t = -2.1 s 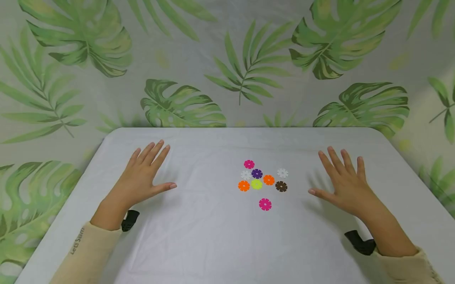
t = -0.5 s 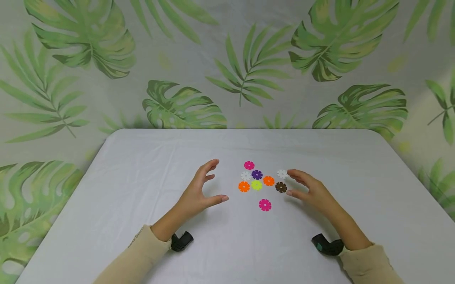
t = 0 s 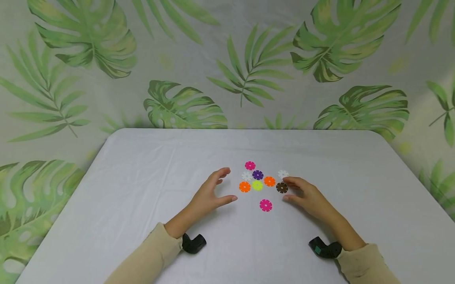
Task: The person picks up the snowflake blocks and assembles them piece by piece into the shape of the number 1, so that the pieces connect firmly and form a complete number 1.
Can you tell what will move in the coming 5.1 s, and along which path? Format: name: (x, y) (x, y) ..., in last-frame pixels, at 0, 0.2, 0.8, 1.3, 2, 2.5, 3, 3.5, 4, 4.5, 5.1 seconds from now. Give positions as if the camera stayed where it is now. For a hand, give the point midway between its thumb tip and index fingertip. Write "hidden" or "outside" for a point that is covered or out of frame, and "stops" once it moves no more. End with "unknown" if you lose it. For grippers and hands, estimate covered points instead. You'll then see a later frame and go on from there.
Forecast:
orange snowflake block: (245, 187) (245, 187) (245, 187) (244, 186) (244, 186) (244, 182) (244, 176) (247, 174) stops
brown snowflake block: (282, 188) (282, 188) (282, 188) (282, 187) (282, 187) (281, 184) (276, 177) (269, 172) (264, 174) stops
left hand: (236, 182) (237, 184) (242, 186) (247, 185) (247, 184) (246, 179) (246, 174) (249, 172) (251, 171) (254, 174) (254, 175)
right hand: (286, 189) (285, 188) (284, 187) (284, 186) (284, 187) (284, 183) (279, 176) (272, 172) (267, 174) stops

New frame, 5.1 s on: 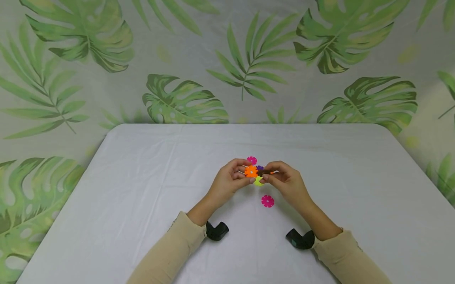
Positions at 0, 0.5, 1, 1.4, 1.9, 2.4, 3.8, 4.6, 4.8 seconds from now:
orange snowflake block: (251, 172) (252, 172) (251, 174) (251, 175) (251, 178) (251, 177) (248, 180) stops
brown snowflake block: (264, 172) (264, 173) (264, 174) (263, 175) (260, 178) (260, 176) (258, 179) stops
left hand: (255, 172) (257, 172) (256, 175) (255, 177) (255, 179) (256, 177) (259, 179) stops

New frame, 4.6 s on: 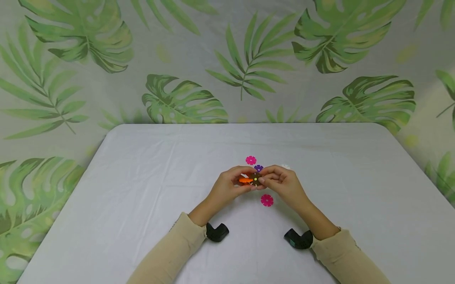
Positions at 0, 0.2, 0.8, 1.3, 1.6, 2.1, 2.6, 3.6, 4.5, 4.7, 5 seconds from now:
pink snowflake block: (267, 200) (267, 200) (267, 200) (267, 200) (267, 200) (268, 200) (271, 197) (270, 185) (266, 173) stops
right hand: (263, 178) (263, 178) (271, 183) (268, 193) (267, 196) (267, 196) (269, 197) (271, 184) (268, 174) stops

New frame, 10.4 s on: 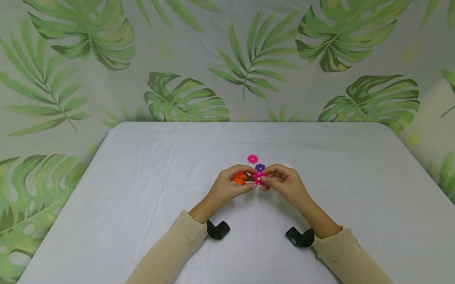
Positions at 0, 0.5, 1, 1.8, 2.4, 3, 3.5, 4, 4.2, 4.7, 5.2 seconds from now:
right hand: (265, 178) (264, 179) (263, 179) (287, 159) (289, 163) (288, 166) (288, 168) (287, 171) (288, 171) (287, 169) (287, 165)

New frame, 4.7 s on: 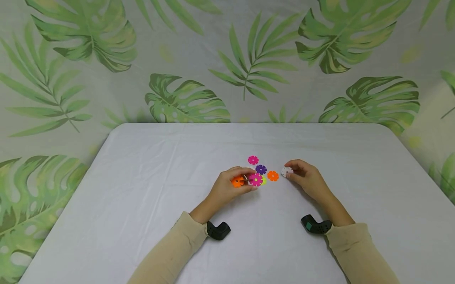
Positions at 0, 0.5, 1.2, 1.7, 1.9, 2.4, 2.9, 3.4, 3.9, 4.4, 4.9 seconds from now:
white snowflake block: (287, 171) (286, 168) (274, 171) (268, 175) (267, 176) (265, 177) stops
right hand: (288, 170) (288, 166) (277, 170) (270, 175) (269, 176) (268, 178) stops

